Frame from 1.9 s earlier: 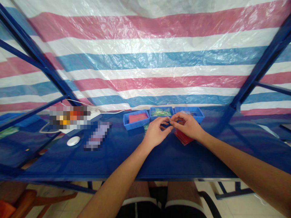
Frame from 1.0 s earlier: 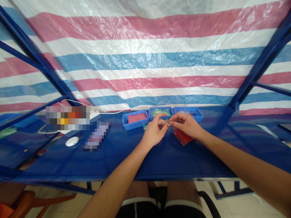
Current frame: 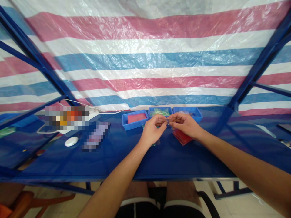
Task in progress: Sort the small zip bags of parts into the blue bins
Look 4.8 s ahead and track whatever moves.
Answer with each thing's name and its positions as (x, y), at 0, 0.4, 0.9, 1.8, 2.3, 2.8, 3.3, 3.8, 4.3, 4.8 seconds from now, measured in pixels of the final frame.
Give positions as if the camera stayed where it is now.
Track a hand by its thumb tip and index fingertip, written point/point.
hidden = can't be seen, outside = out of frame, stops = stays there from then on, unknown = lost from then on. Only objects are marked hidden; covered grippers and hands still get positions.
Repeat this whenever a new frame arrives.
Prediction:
small clear zip bag of parts: (168, 121) (167, 122) (168, 121) (168, 120) (180, 112) stops
small clear zip bag of parts: hidden hidden hidden hidden (175, 125) (175, 125) (175, 125) (175, 125) (170, 131) (165, 122)
left hand: (168, 123)/(167, 121) (165, 123)/(168, 122) (166, 122)/(168, 120) (166, 120)/(167, 120) (169, 125)/(170, 123) (177, 139)/(178, 129) (176, 137)/(175, 131) (176, 140)/(176, 130) (168, 133)/(171, 131) (166, 125)/(168, 120)
right hand: (170, 124)/(168, 120) (170, 123)/(169, 122) (172, 121)/(169, 119) (171, 121)/(168, 122) (181, 110)/(179, 110) (181, 112)/(179, 114) (180, 112)/(179, 114) (178, 112)/(178, 114) (176, 115)/(175, 117) (169, 128)/(165, 119)

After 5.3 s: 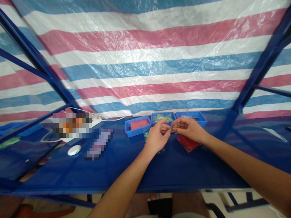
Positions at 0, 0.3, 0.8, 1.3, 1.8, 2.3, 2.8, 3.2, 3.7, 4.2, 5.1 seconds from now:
small clear zip bag of parts: (171, 128) (170, 128) (173, 129) (172, 128) (172, 127) (172, 127) (172, 127) (172, 127) (172, 128) (171, 126) (178, 123)
right hand: (174, 131)/(173, 126) (173, 132)/(171, 128) (174, 130)/(173, 127) (174, 129)/(172, 127) (174, 128)/(172, 126) (173, 129)/(171, 127) (174, 129)/(172, 127) (173, 129)/(172, 127) (173, 129)/(173, 127) (174, 127)/(176, 126) (178, 121)/(178, 121)

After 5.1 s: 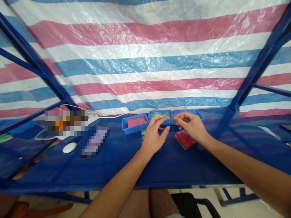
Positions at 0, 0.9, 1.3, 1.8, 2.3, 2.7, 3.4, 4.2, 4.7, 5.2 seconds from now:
small clear zip bag of parts: (176, 121) (169, 124) (169, 126) (182, 115) (183, 117) (183, 117) (183, 116) hidden hidden hidden
pink zip bag of parts: (186, 139) (186, 139) (186, 139) (186, 139) (186, 139) (188, 140) (174, 137) (168, 128) (172, 129) (167, 127)
left hand: (170, 129)/(170, 120) (168, 128)/(171, 126) (169, 128)/(167, 123) (183, 144)/(187, 137) (181, 145)/(186, 142) (180, 143)/(187, 141) (176, 143)/(176, 144) (164, 126)/(164, 119) (164, 128)/(165, 122) (162, 126)/(168, 125)
right hand: (175, 119)/(175, 119) (171, 126)/(170, 121) (171, 126)/(172, 124) (184, 113)/(181, 112) (180, 116)/(178, 115) (179, 116)/(177, 116) (180, 115)/(179, 115) (172, 131)/(170, 113) (175, 121)/(174, 119) (173, 128)/(171, 121)

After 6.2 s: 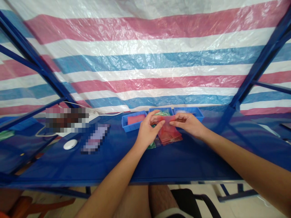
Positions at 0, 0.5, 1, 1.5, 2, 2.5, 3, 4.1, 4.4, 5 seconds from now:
pink zip bag of parts: (166, 122) (170, 120) (168, 120) (168, 122) (169, 124) (169, 116) (165, 112) (165, 119) (157, 116) (142, 116)
left hand: (165, 122)/(160, 112) (162, 121)/(161, 115) (168, 125)/(170, 123) (166, 123)/(166, 121) (166, 124)/(166, 122) (165, 121)/(161, 115) (158, 119)/(163, 116) (167, 130)/(168, 119) (155, 120)/(155, 113) (140, 118)/(144, 118)
right hand: (172, 123)/(172, 122) (173, 119)/(175, 119) (173, 121)/(168, 122) (171, 124)/(168, 118) (170, 125)/(167, 120) (172, 117)/(172, 116) (169, 117)/(168, 117) (169, 124)/(167, 122) (167, 131)/(163, 121) (169, 131)/(165, 127)

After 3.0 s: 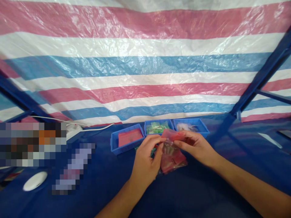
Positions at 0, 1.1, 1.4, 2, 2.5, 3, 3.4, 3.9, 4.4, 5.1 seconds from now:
pink zip bag of parts: (172, 140) (174, 158) (160, 148) (139, 140) (130, 152) stops
pink zip bag of parts: (174, 161) (174, 161) (174, 161) (174, 161) (169, 158) (169, 159) (172, 151) (173, 140) (172, 140) (171, 140)
left hand: (161, 146)/(167, 142) (174, 162)/(174, 146) (156, 145)/(156, 135) (135, 139)/(141, 137) (159, 148)/(160, 146) (170, 157)/(171, 156) (171, 159)/(171, 148) (168, 150)/(166, 141) (172, 151)/(170, 144) (168, 150)/(169, 147)
right hand: (175, 143)/(172, 140) (175, 153)/(172, 148) (173, 162)/(167, 148) (175, 161)/(169, 153) (177, 194)/(169, 172) (174, 176)/(168, 180) (179, 151)/(176, 151) (175, 150)/(175, 143) (178, 149)/(177, 139) (178, 153)/(172, 143)

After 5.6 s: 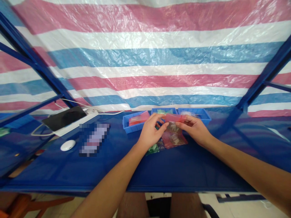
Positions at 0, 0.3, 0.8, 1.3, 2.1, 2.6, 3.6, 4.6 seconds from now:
pink zip bag of parts: (173, 122) (175, 126) (172, 122) (176, 121) (159, 113) (136, 108) (141, 116) (139, 118)
left hand: (168, 123)/(167, 121) (178, 135)/(175, 124) (172, 126)/(172, 123) (168, 122)/(165, 121) (157, 116)/(155, 109) (135, 111)/(126, 100) (139, 116)/(140, 116) (152, 124)/(149, 116)
right hand: (177, 124)/(175, 120) (175, 128)/(175, 126) (176, 127)/(175, 120) (176, 122)/(179, 123) (178, 122)/(175, 121) (177, 125)/(175, 123) (175, 130)/(172, 128) (174, 131)/(172, 129)

